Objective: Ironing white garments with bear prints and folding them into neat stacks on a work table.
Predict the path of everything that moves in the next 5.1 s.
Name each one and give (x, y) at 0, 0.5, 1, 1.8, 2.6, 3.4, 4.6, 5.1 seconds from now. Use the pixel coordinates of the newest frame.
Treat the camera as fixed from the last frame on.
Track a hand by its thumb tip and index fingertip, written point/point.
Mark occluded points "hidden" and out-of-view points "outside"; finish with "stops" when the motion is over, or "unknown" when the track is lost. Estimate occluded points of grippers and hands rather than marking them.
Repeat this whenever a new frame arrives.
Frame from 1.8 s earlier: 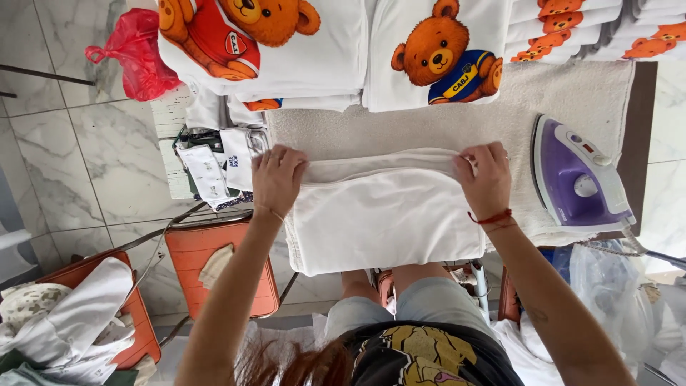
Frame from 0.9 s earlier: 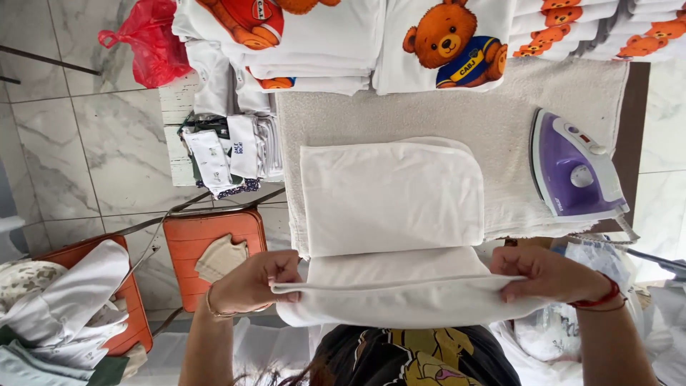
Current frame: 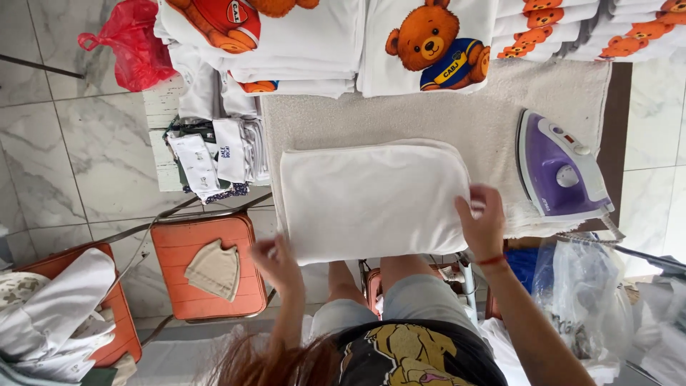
white blanket with bear print: (375, 202) (374, 198) (373, 214) (376, 229) (375, 229) (378, 231) (375, 216) (362, 202)
purple and white iron: (563, 169) (563, 169) (563, 169) (563, 169) (563, 169) (563, 169) (542, 192) (415, 178)
left hand: (281, 237)/(269, 240) (314, 264)/(289, 251) (315, 296)/(303, 298) (306, 319)/(300, 324) (308, 318)/(303, 322) (303, 314)/(301, 322) (296, 223)/(283, 220) (300, 221)/(283, 222)
right hand: (457, 197)/(469, 188) (443, 262)/(462, 244) (440, 290)/(446, 279) (462, 309)/(465, 295) (456, 312)/(449, 310) (469, 323)/(472, 317) (530, 202)/(552, 171) (400, 195)/(406, 162)

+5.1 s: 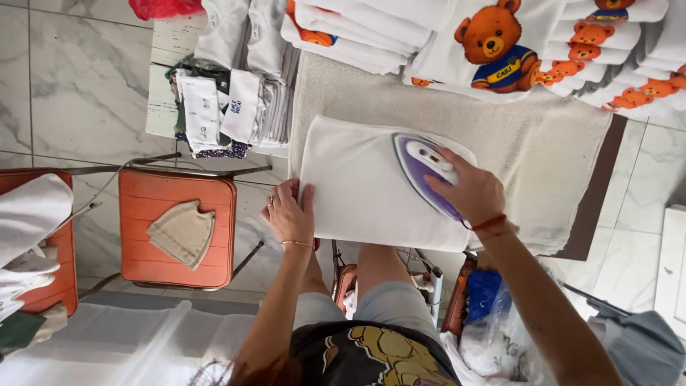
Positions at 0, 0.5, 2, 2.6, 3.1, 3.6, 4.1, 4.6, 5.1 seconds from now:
white blanket with bear print: (377, 184) (368, 199) (378, 199) (408, 207) (389, 161) (388, 166) (385, 166) (381, 164) (376, 161)
purple and white iron: (432, 174) (334, 159) (545, 199) (545, 199) (545, 199) (545, 199) (508, 215) (430, 249) (359, 242)
left hand: (313, 188)/(295, 186) (304, 228)/(290, 232) (323, 279)/(321, 263) (349, 219)/(347, 184) (313, 215)/(305, 203) (314, 234)/(300, 229) (302, 248)/(287, 248) (297, 253)/(294, 250) (303, 256)/(299, 258)
right hand: (426, 181)/(438, 151) (323, 167)/(321, 136) (521, 224)/(545, 220) (516, 236)/(518, 218) (468, 199)/(476, 199) (488, 227)/(497, 215) (511, 208)/(526, 187) (420, 271)/(409, 248) (348, 263)/(336, 237)

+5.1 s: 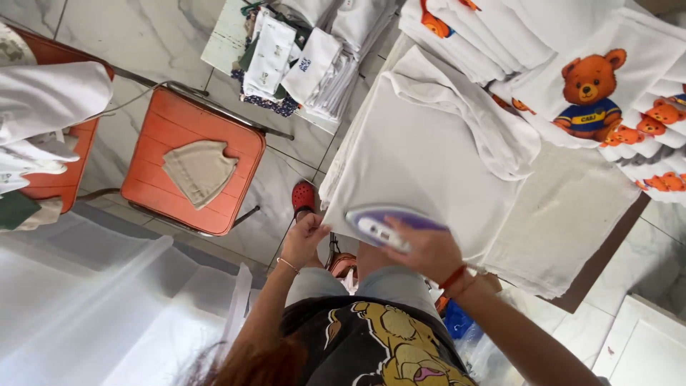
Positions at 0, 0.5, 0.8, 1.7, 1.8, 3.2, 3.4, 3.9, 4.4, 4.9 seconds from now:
white blanket with bear print: (429, 161) (428, 153) (415, 184) (421, 186) (437, 165) (464, 184) (496, 267) (478, 172) (450, 171) (431, 159)
purple and white iron: (397, 231) (386, 193) (417, 123) (416, 127) (403, 201) (575, 261) (575, 261) (575, 261) (561, 259) (511, 163)
left hand: (329, 229)/(324, 229) (327, 228)/(326, 229) (325, 228)/(325, 229) (324, 225)/(326, 226) (326, 225)/(327, 226) (408, 230)/(410, 205) (381, 288)/(374, 283) (441, 74)/(414, 53) (357, 193)/(345, 180) (344, 192)/(327, 191)
right hand: (386, 245)/(385, 218) (367, 204)/(373, 177) (401, 122)/(419, 99) (403, 129)/(418, 105) (383, 214)/(389, 185) (490, 274)/(487, 259) (591, 344)/(599, 332) (606, 172)/(622, 161) (566, 250)/(584, 243) (496, 160)/(512, 139)

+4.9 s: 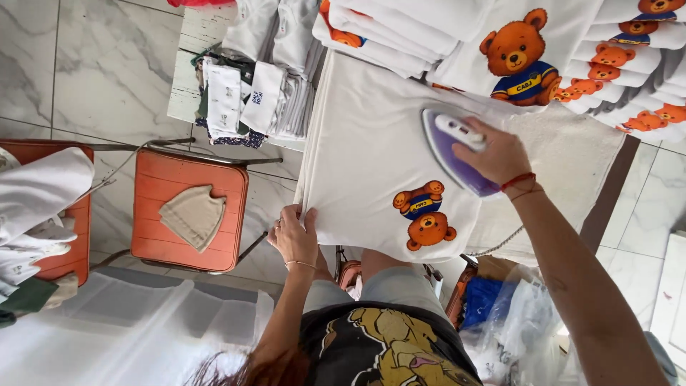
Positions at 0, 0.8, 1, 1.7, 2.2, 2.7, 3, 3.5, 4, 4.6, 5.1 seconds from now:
white blanket with bear print: (391, 159) (392, 155) (391, 141) (386, 175) (407, 160) (407, 167) (404, 166) (405, 169) (411, 167) (419, 179) (418, 176)
purple and white iron: (461, 148) (359, 244) (367, 174) (373, 121) (420, 233) (509, 207) (548, 206) stops
left hand: (314, 211)/(299, 213) (308, 248)/(306, 241) (304, 250)/(296, 243) (304, 249)/(297, 253) (304, 250)/(299, 251) (313, 225)/(303, 218) (317, 211)/(307, 214) (323, 218)/(303, 213) (316, 211)/(305, 213) (388, 203)/(401, 184) (346, 109)/(337, 106)
right hand: (446, 148)/(459, 123) (346, 271)/(332, 246) (355, 184)/(359, 158) (356, 116)/(365, 89) (404, 243)/(415, 217) (514, 189)/(535, 187) (545, 203)/(589, 182) (459, 231)/(466, 235) (468, 225)/(466, 232) (449, 196)/(454, 178) (565, 190)/(598, 192)

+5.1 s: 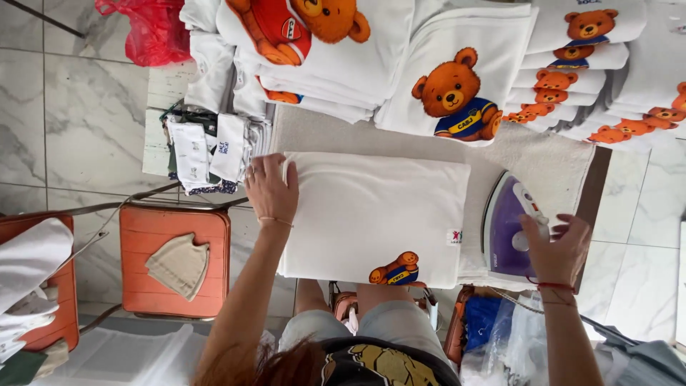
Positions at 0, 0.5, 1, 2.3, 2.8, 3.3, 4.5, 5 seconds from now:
white blanket with bear print: (373, 220) (366, 218) (352, 216) (365, 215) (373, 218) (397, 350) (378, 219) (376, 219)
purple and white iron: (517, 228) (415, 200) (392, 195) (450, 210) (522, 224) stops
left hand: (290, 163)/(282, 161) (288, 153)/(280, 160) (290, 151)/(285, 154) (288, 143)/(280, 146) (307, 168)/(286, 152) (256, 376)/(255, 357) (301, 207)/(286, 193) (298, 251)/(281, 257)
right hand: (525, 219)/(558, 218) (400, 203)/(400, 185) (371, 183)/(392, 166) (437, 202)/(457, 183) (454, 181)/(484, 173) (514, 333)/(510, 310) (452, 215)/(462, 208) (344, 244)/(349, 213)

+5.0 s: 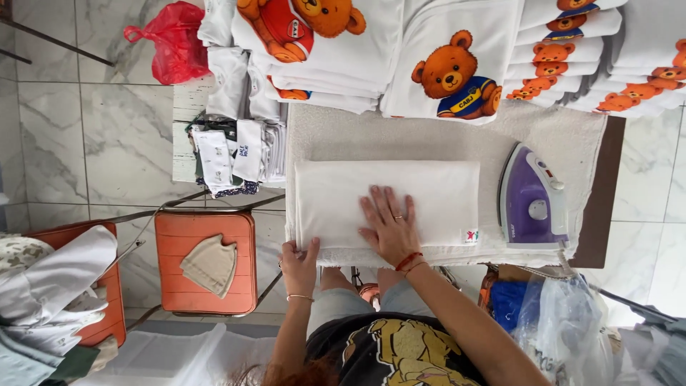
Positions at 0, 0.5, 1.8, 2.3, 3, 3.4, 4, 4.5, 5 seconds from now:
white blanket with bear print: (387, 204) (430, 196) (445, 200) (387, 198) (380, 199) (386, 204) (382, 205) (390, 203) (430, 220)
purple and white iron: (534, 199) (534, 199) (534, 199) (534, 199) (534, 199) (534, 199) (421, 226) (455, 210) (500, 217)
left hand: (317, 239)/(301, 246) (472, 245)/(484, 246) (440, 217)/(419, 199) (383, 251)/(401, 245) (363, 210)/(368, 187) (360, 205)/(346, 178) (353, 222)/(339, 198) (359, 220)/(343, 200) (430, 237)/(420, 198)
right hand: (358, 228)/(361, 198) (464, 209)/(467, 189) (470, 199)/(473, 191) (437, 220)/(439, 215) (396, 207)/(400, 184) (452, 202)/(460, 177) (414, 230)/(423, 206) (451, 203)/(467, 185) (480, 222)/(518, 184)

